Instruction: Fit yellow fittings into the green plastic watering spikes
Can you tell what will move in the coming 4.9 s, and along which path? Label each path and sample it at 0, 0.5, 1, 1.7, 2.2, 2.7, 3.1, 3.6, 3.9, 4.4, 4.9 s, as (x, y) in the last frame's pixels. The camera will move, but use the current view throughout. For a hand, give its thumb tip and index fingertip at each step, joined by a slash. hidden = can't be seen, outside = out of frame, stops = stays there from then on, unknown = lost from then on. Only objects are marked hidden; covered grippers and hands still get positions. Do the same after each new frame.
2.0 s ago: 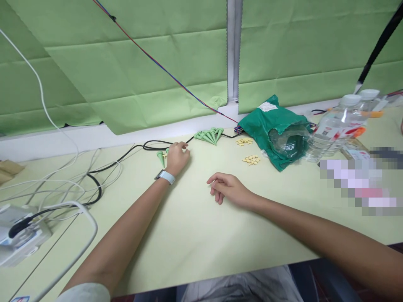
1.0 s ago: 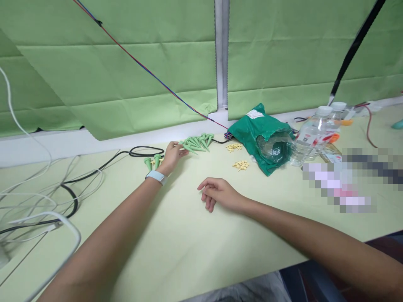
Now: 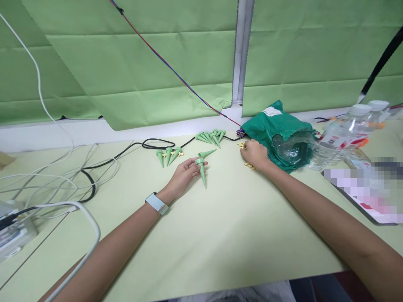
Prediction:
green plastic watering spike: (203, 170) (203, 171) (205, 176) (208, 182) (209, 185) (210, 188) stops
yellow valve fitting: hidden hidden (219, 170) (215, 175) (214, 178) (214, 181) stops
left hand: (202, 165)/(203, 161) (203, 171)/(205, 160) (205, 173)/(207, 162) (209, 179)/(210, 169) (209, 181)/(209, 175) (211, 184)/(208, 178) (211, 184)/(208, 178) (211, 184)/(206, 179) (212, 185)/(207, 179) stops
right hand: (244, 149)/(245, 148) (243, 149)/(241, 151) (221, 171)/(220, 171) (219, 176)/(218, 175) (218, 181)/(216, 180) (220, 185)/(216, 187) (219, 185)/(215, 187) (217, 184)/(214, 185) stops

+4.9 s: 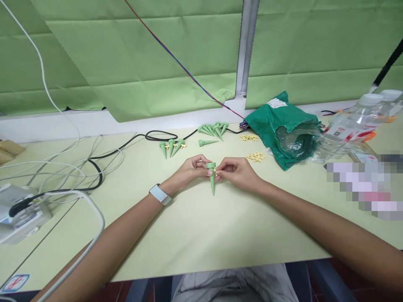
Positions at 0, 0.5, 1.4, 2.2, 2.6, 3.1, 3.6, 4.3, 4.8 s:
green plastic watering spike: (212, 177) (208, 171) (207, 171) (213, 178) stops
small yellow screw fitting: hidden (251, 155) (235, 164) (225, 173) stops
left hand: (213, 173)/(210, 167) (210, 168)/(211, 164) (213, 169)/(212, 164) (222, 176)/(218, 170) (223, 176)/(218, 171) (222, 176)/(218, 170) (223, 177)/(219, 171) stops
right hand: (216, 174)/(217, 174) (255, 154)/(253, 156) (238, 167)/(237, 166) (228, 176)/(225, 176) (225, 175)/(222, 175) (225, 176)/(223, 174) (225, 178)/(224, 176) (224, 178)/(225, 182) (223, 178)/(224, 181)

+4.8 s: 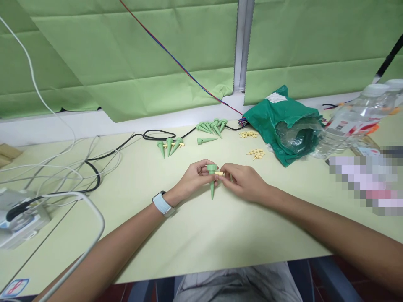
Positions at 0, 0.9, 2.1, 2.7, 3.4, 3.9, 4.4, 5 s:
green plastic watering spike: (212, 180) (212, 179) (213, 180) (213, 179) (214, 176) (218, 176) (218, 177) (175, 145)
yellow valve fitting: (218, 173) (217, 173) (218, 173) (218, 173) (219, 169) (223, 170) (223, 170) (180, 141)
small yellow screw fitting: (222, 174) (221, 173) (222, 174) (222, 173) (221, 170) (226, 170) (227, 170) (183, 143)
left hand: (223, 177)/(220, 172) (223, 177)/(220, 172) (225, 179)/(221, 172) (224, 178)/(221, 171) (220, 174)/(221, 164) (220, 176)/(221, 169) (219, 176)/(221, 165) (177, 146)/(174, 143)
right hand: (222, 177)/(223, 180) (222, 173)/(226, 182) (223, 176)/(224, 180) (223, 175)/(224, 181) (223, 169)/(222, 176) (220, 172)/(223, 171) (220, 173)/(225, 172) (224, 167)/(223, 164)

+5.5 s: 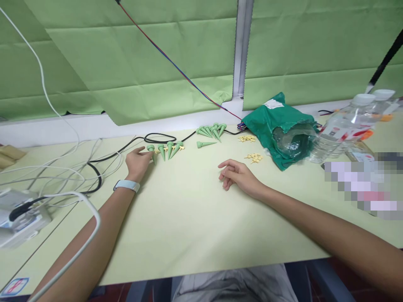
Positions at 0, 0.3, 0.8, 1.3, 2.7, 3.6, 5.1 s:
green plastic watering spike: (205, 143) (205, 143) (205, 143) (205, 143) (193, 159) (188, 160) (205, 177)
left hand: (154, 153)/(147, 148) (154, 153)/(149, 151) (156, 157)/(151, 150) (152, 154)/(144, 148) (190, 157)/(191, 150) (186, 157)/(188, 148) (205, 172)/(208, 164)
right hand: (222, 171)/(220, 169) (222, 172)/(220, 170) (221, 175)/(219, 172) (223, 172)/(220, 170) (202, 155)/(200, 158) (237, 145)/(235, 142) (211, 172)/(214, 171)

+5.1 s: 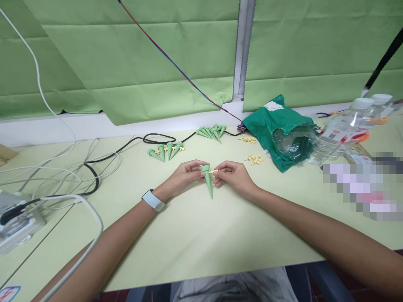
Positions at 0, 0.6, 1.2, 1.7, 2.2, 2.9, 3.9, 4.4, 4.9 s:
green plastic watering spike: (208, 179) (209, 183) (211, 185) (211, 186) (211, 186) (206, 177) stops
yellow valve fitting: (213, 171) (215, 176) (216, 178) (216, 179) (216, 181) (211, 172) stops
left hand: (207, 173)/(210, 165) (208, 177)/(212, 170) (209, 179)/(214, 171) (210, 180)/(214, 172) (210, 181)/(214, 173) (210, 175)/(214, 169) (211, 177)/(209, 170) stops
right hand: (213, 173)/(216, 172) (215, 179)/(216, 177) (215, 181)/(217, 180) (216, 182)/(217, 181) (217, 183)/(217, 181) (242, 156)/(240, 155) (222, 173)/(218, 173) (221, 174)/(217, 174) (218, 176)/(213, 173)

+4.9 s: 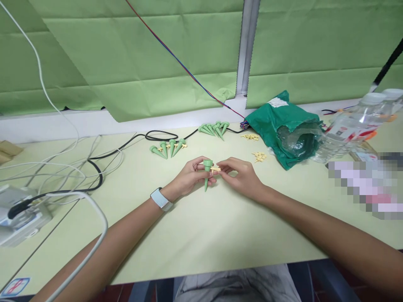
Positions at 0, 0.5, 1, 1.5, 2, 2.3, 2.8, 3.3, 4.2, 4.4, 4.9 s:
left hand: (216, 174)/(213, 167) (217, 174)/(215, 167) (217, 175)/(216, 166) (218, 177)/(216, 168) (218, 177)/(216, 170) (218, 178)/(216, 176) (218, 177)/(220, 179) stops
right hand: (221, 172)/(216, 169) (219, 172)/(219, 172) (222, 166)/(220, 176) (223, 168)/(222, 178) (222, 170)/(226, 181) (221, 174)/(220, 175) (221, 174)/(219, 176) (221, 174)/(220, 178) (219, 175)/(220, 178) (219, 173)/(221, 183) (220, 176)/(222, 182)

